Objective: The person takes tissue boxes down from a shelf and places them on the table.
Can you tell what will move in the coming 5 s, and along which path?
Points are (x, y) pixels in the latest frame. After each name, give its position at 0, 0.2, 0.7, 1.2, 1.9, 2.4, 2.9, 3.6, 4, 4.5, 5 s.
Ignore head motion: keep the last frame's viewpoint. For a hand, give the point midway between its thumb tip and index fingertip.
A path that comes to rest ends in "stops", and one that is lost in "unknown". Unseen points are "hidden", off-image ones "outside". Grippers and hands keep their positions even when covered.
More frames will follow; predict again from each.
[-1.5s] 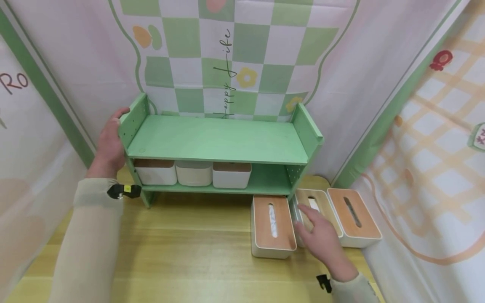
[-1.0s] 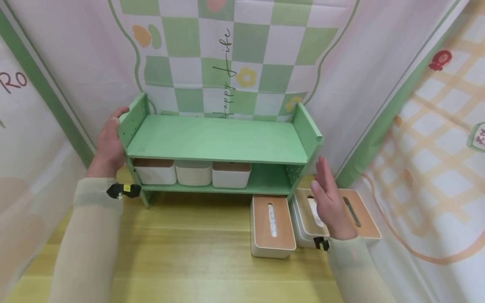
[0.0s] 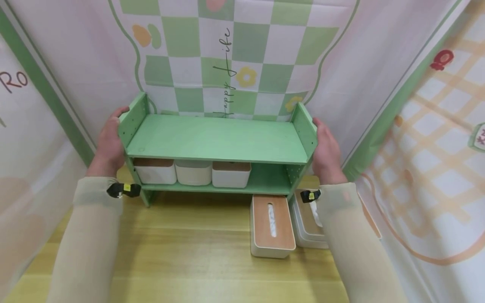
wood-lidded tissue box with yellow pack inside: (231, 174) (231, 174) (231, 174) (231, 174) (231, 174) (236, 174) (236, 177) (235, 180) (235, 182) (235, 182) (232, 184)
left hand: (132, 110) (131, 110) (131, 109) (138, 116) (234, 183) (246, 177) (247, 181) (254, 186) (255, 190) (247, 183) (217, 181)

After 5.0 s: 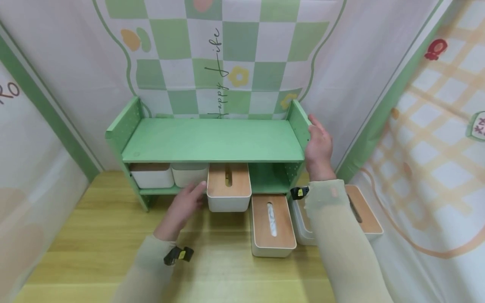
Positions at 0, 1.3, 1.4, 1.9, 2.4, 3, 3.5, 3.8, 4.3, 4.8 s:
wood-lidded tissue box with yellow pack inside: (229, 185) (231, 191) (231, 193) (228, 200) (225, 213) (226, 225) (226, 230) (224, 231) (222, 230) (228, 225)
left hand: (214, 182) (225, 192) (225, 194) (221, 205) (218, 218) (221, 228) (221, 238) (220, 237) (217, 234) (221, 222)

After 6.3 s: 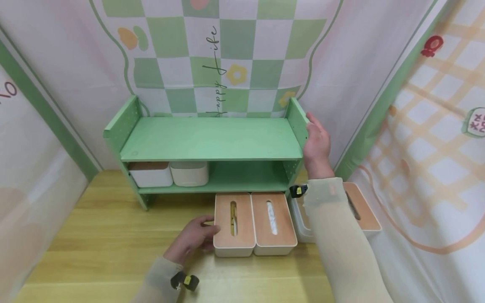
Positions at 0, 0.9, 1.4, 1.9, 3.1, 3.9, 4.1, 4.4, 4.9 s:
all-white rounded tissue box: (189, 173) (189, 173) (189, 173) (189, 172) (190, 177) (192, 183) stops
left hand: (228, 223) (226, 216) (216, 187) (218, 174) (218, 175) (222, 183) (222, 186) (220, 186) (195, 180)

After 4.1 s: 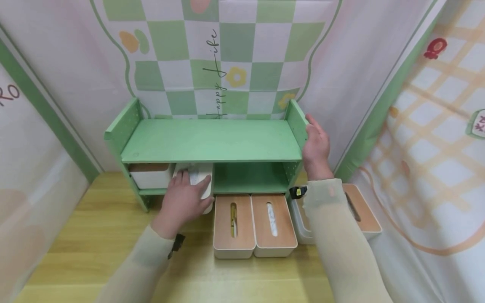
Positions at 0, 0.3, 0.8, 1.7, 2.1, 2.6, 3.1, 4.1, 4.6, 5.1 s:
all-white rounded tissue box: (192, 186) (192, 186) (192, 187) (191, 190) (194, 192) (190, 197) (185, 210) (178, 230) (176, 231) (182, 228)
left hand: (222, 187) (220, 187) (195, 181) (187, 191) (190, 195) (186, 201) (180, 213) (171, 233) (170, 234) (175, 229)

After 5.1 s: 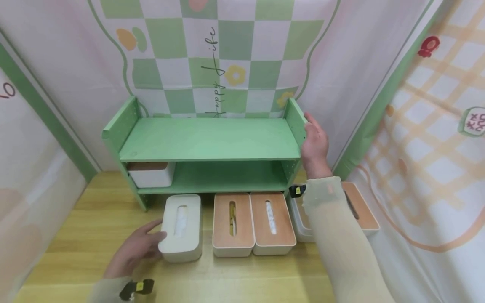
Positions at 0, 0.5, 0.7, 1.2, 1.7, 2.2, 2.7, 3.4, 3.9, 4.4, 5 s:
all-white rounded tissue box: (181, 226) (189, 224) (191, 224) (195, 224) stops
left hand: (174, 227) (183, 224) (184, 223) (189, 223) (189, 224) (190, 225) (182, 209) (176, 184) (179, 172) (178, 168) (185, 171)

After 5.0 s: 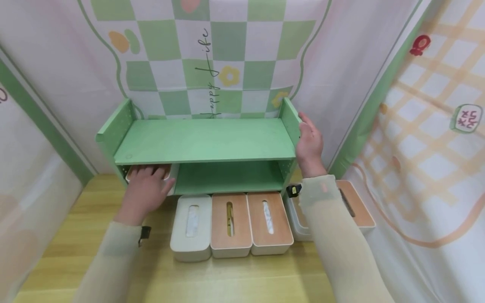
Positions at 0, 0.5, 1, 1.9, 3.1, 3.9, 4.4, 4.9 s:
wood-lidded tissue box with protruding tissue: (152, 178) (153, 182) (153, 183) (153, 185) (153, 189) (148, 199) hidden hidden
left hand: (181, 172) (181, 178) (184, 178) (142, 183) (147, 188) (141, 204) unknown

